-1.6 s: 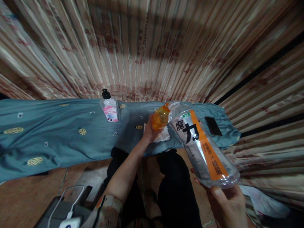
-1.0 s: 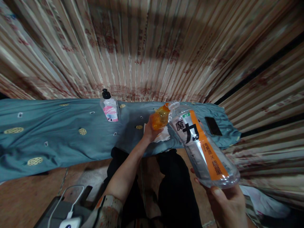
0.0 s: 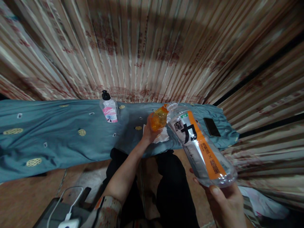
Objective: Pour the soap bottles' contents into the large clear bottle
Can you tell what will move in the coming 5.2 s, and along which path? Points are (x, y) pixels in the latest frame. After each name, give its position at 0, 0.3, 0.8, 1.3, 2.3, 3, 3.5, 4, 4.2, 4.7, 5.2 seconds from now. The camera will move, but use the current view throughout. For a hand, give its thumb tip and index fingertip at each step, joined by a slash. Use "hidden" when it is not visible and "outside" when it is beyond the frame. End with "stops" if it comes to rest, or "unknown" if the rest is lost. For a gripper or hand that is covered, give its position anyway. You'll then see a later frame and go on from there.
right hand: (208, 180)/(210, 166) (207, 178)/(212, 164) (208, 179)/(213, 162) (208, 178)/(213, 163) (209, 180)/(213, 164) (209, 179)/(213, 161) (211, 178)/(213, 160) (215, 179)/(211, 168) stops

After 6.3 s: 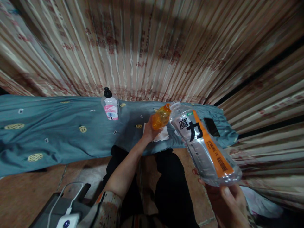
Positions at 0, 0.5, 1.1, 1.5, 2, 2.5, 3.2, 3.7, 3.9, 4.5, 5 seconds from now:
right hand: (217, 181)/(213, 164) (218, 180)/(210, 166) stops

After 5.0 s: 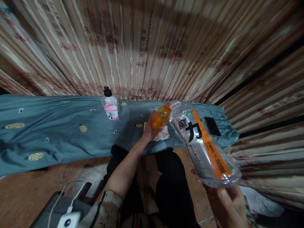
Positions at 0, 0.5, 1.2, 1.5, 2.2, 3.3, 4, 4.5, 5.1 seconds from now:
right hand: (215, 180)/(210, 168) (214, 180)/(210, 167) (215, 180)/(211, 167) (214, 180)/(210, 168) (213, 180)/(212, 168) (214, 181)/(213, 167) (213, 180)/(211, 166) (211, 180)/(207, 170) (207, 179)/(207, 165)

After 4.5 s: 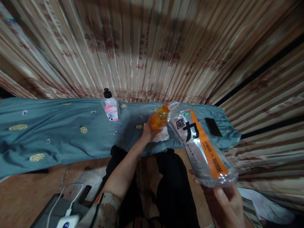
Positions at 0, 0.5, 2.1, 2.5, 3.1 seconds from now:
large clear bottle with orange and silver label: (200, 146) (196, 146) (195, 147) stops
right hand: (211, 180)/(207, 171) (207, 179)/(206, 165) (206, 182)/(204, 165) (205, 182)/(204, 166) (205, 186)/(202, 166)

